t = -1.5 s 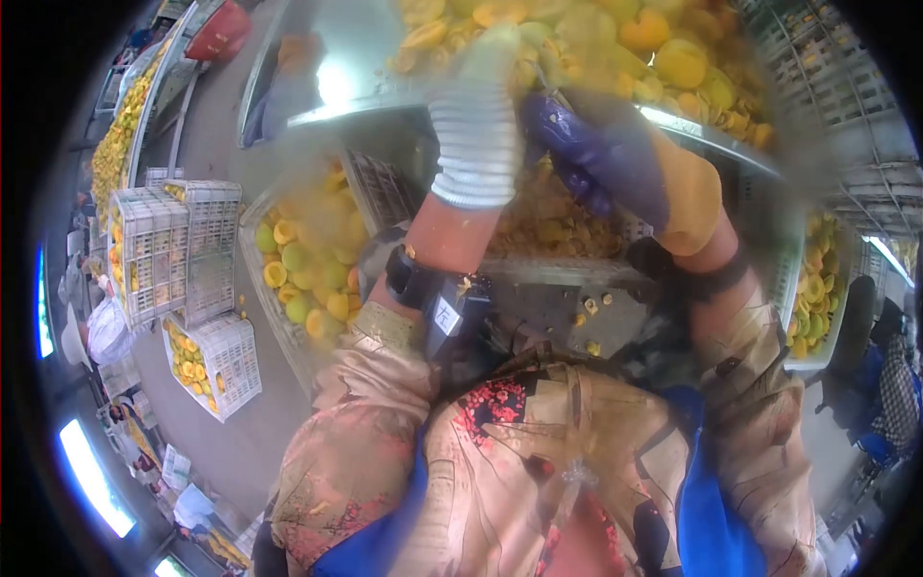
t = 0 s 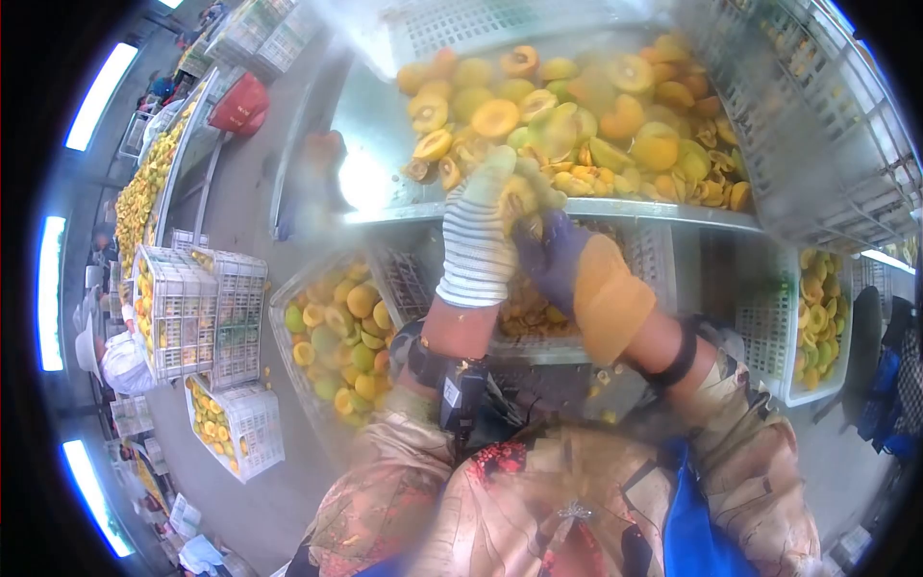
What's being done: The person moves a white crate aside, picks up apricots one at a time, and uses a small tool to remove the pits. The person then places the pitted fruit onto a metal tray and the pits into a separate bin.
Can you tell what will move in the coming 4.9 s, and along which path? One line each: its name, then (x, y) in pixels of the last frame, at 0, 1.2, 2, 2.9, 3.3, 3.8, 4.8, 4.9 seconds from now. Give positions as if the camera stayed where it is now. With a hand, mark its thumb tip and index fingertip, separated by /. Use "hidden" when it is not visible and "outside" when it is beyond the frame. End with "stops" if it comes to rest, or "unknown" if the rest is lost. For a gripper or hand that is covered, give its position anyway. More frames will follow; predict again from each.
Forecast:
yellow-green apricot half: (524, 141) (524, 141) (531, 148) (521, 181) (548, 189) (527, 182) (531, 194) (527, 190)
wooden-handled pitting tool: (535, 225) (579, 299) (658, 142) (569, 216) (592, 188) (556, 208) (537, 218) (539, 212)
left hand: (492, 153)/(525, 169) (361, 228)/(379, 236) (549, 154)/(513, 139) (482, 159)/(508, 139) (548, 179)/(544, 161) (516, 173)/(508, 155) (531, 175)/(521, 166) (511, 165)/(522, 163)
right hand: (515, 236)/(541, 230) (588, 301)/(606, 278) (637, 145)/(633, 155) (550, 227)/(562, 220) (574, 184)/(576, 184) (549, 224)/(571, 227) (536, 235)/(556, 236) (532, 224)/(557, 229)

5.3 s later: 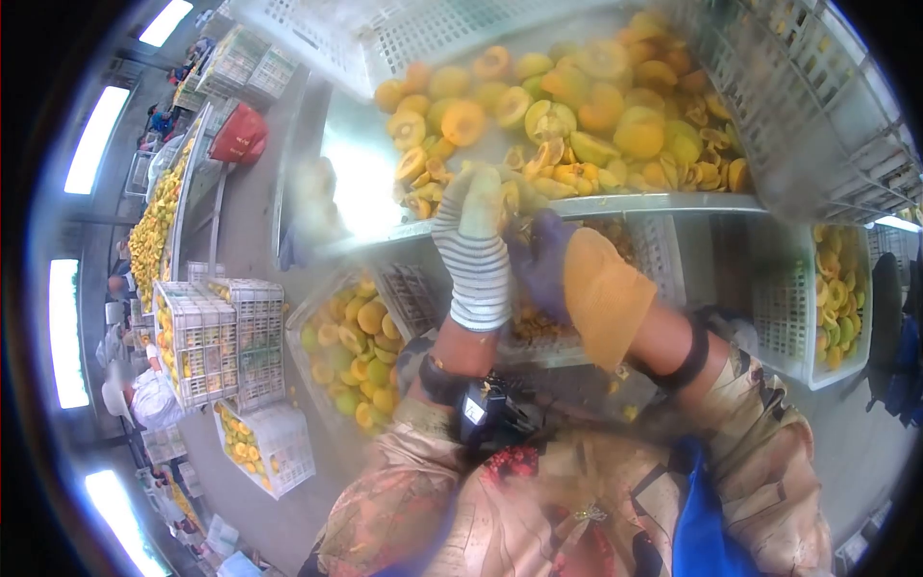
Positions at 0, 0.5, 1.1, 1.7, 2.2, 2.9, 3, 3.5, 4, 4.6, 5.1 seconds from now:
yellow-green apricot half: (506, 201) (509, 205) (526, 207) (484, 188) (502, 186) (496, 193) (493, 195) (469, 200) (467, 187) (307, 231) (299, 211)
wooden-handled pitting tool: (521, 231) (521, 240) (521, 251) (547, 201) (545, 193) (539, 198) (538, 199) (531, 196) (527, 195) (366, 188) (307, 192)
left hand: (486, 177)/(504, 175) (500, 185)/(505, 179) (505, 184)/(530, 203) (460, 162)/(480, 159) (520, 175)/(511, 172) (489, 170)/(505, 170) (488, 170)/(506, 172) (437, 155)/(469, 158) (444, 161)/(457, 146) (275, 226)/(289, 215) (286, 207)/(292, 196)
right hand: (510, 236)/(542, 239) (534, 250)/(543, 241) (525, 289)/(526, 268) (539, 218)/(562, 204) (539, 213)/(543, 205) (548, 213)/(549, 195) (544, 215)/(547, 198) (530, 215)/(516, 176) (532, 214)/(513, 160) (395, 171)/(419, 148) (308, 138)/(311, 130)

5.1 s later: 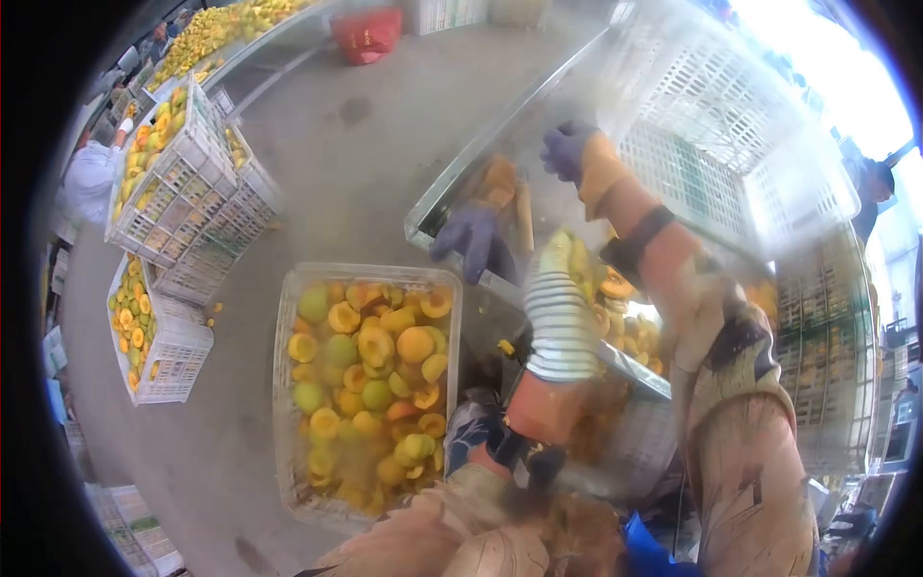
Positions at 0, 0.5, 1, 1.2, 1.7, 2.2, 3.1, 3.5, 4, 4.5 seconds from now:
yellow-green apricot half: (578, 264) (607, 315) (589, 270) (538, 255) (675, 361) (698, 438) (699, 393) (705, 396) stops
wooden-handled pitting tool: hidden hidden (552, 128) (599, 172) (722, 334) (713, 365) (698, 403) (698, 401) (691, 405) (682, 411)
left hand: (580, 251)/(570, 233) (596, 266)/(591, 242) (583, 265)/(575, 251) (511, 229)/(517, 228) (706, 342)/(688, 328) (699, 439)/(714, 423) (711, 373)/(708, 371) (718, 377)/(711, 378) stops
right hand: (544, 154)/(544, 146) (527, 188)/(519, 176) (545, 118)/(539, 113) (607, 186)/(603, 184) (745, 259)/(726, 256) (771, 458)/(775, 429) (698, 418)/(692, 422) (698, 417)/(690, 420) (688, 419)/(684, 414) (684, 416)/(676, 410)

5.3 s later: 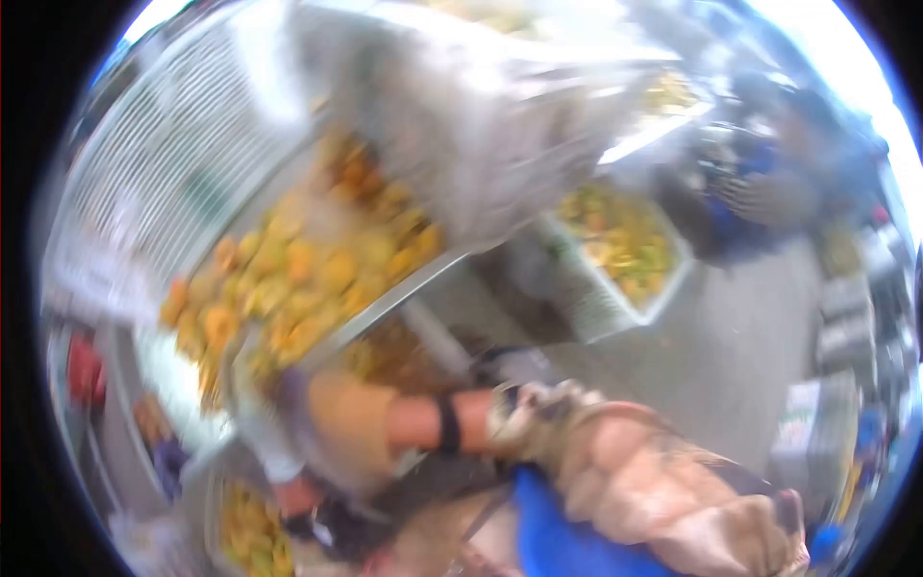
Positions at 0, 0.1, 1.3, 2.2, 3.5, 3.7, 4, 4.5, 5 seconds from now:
yellow-green apricot half: (264, 366) (260, 370) (268, 366) (234, 378) (253, 367) (259, 368) (243, 376) (252, 382) (252, 374)
left hand: (240, 357)/(246, 338) (237, 355)/(242, 336) (263, 356)/(257, 348) (240, 360)/(209, 352) (239, 357)/(248, 351) (237, 358)/(245, 350) (226, 356)/(235, 343) (215, 370)/(231, 352) (221, 368)/(244, 353)
right hand: (320, 438)/(299, 418) (305, 422)/(297, 405) (302, 411)/(300, 402) (288, 391)/(290, 374) (278, 399)/(292, 387) (276, 395)/(296, 384) (285, 389)/(301, 371) (274, 385)/(290, 375) (273, 392)/(289, 375)

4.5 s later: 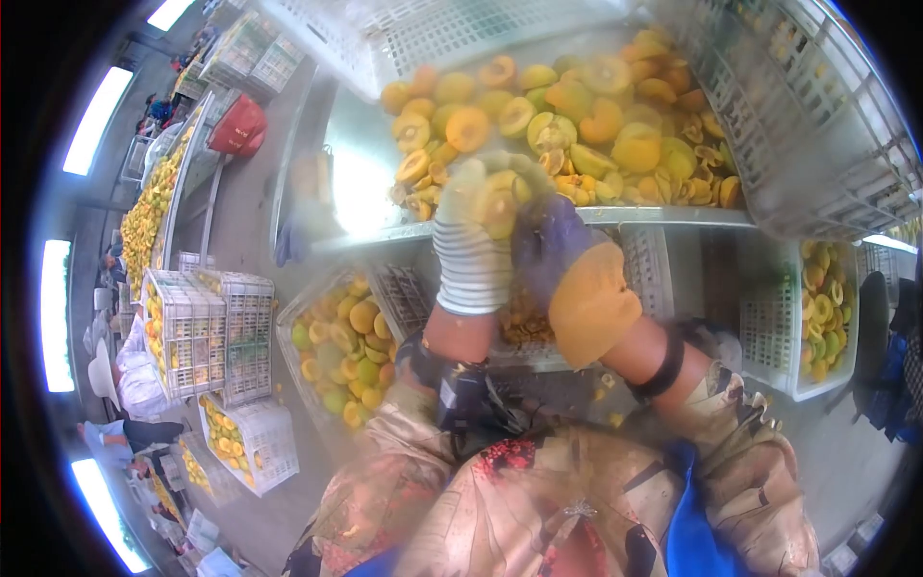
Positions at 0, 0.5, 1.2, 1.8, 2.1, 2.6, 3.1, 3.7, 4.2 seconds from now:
yellow-green apricot half: (503, 202) (508, 194) (511, 194) (538, 196) (514, 201) (508, 195) (488, 207) (308, 297) hidden
wooden-handled pitting tool: (524, 208) (517, 213) (524, 225) (529, 235) (522, 245) (509, 251) (498, 256) (552, 233) (602, 214)
left hand: (465, 165)/(497, 159) (475, 167)/(510, 168) (497, 178)/(514, 177) (528, 188)/(541, 190) (509, 184)/(527, 184) (509, 182)/(518, 179) (455, 160)/(487, 173) (295, 278)/(307, 274) (467, 116)/(449, 102)
right hand: (522, 220)/(541, 221) (513, 226)/(536, 220) (513, 241)/(524, 232) (527, 240)/(539, 236) (492, 287)/(496, 281) (492, 264)/(496, 271) (499, 278)/(509, 263) (621, 299)/(624, 290) (585, 221)/(587, 238)

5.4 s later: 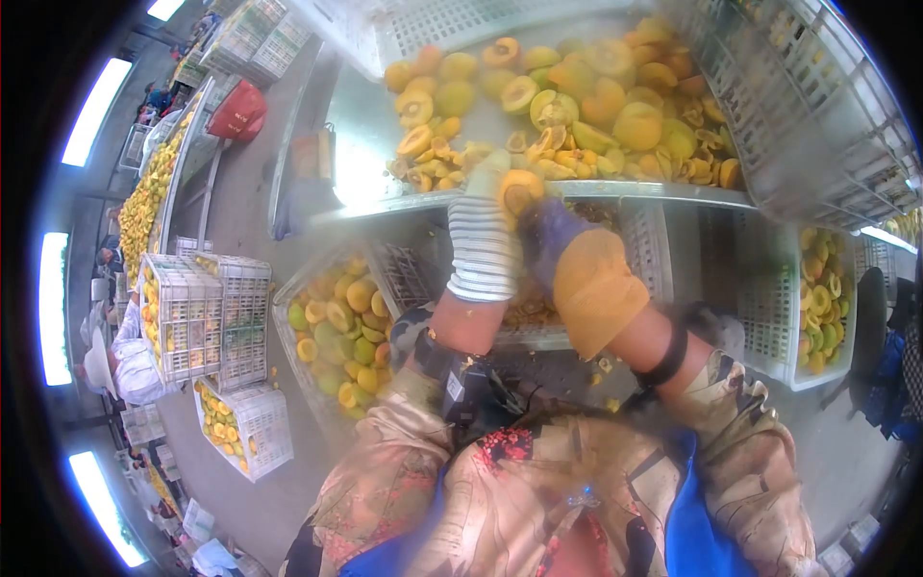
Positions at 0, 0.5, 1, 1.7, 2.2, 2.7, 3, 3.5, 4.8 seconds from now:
orange apricot half: (521, 192) (523, 193) (346, 244) hidden hidden hidden hidden hidden hidden
pale green apricot half: (554, 111) (554, 111) (554, 111) (554, 111) (562, 114) (513, 183) (523, 193) stops
wooden-handled pitting tool: hidden (542, 223) (596, 249) (610, 188) (632, 168) (552, 208) (536, 204) (527, 214) (534, 228)
left hand: (493, 159)/(513, 161) (501, 157)/(521, 163) (358, 228)/(349, 228) (548, 117)/(533, 100) (564, 123)/(548, 97) (507, 162)/(506, 157) (529, 177)/(525, 162) (523, 185)/(507, 158) (490, 160)/(517, 177)
right hand: (530, 227)/(542, 228) (521, 246)/(524, 260) (630, 265)/(622, 251) (606, 208)/(619, 214) (610, 162)/(613, 184) (541, 218)/(561, 210) (546, 217)/(559, 219) (529, 232)/(553, 229) (515, 243)/(531, 251)

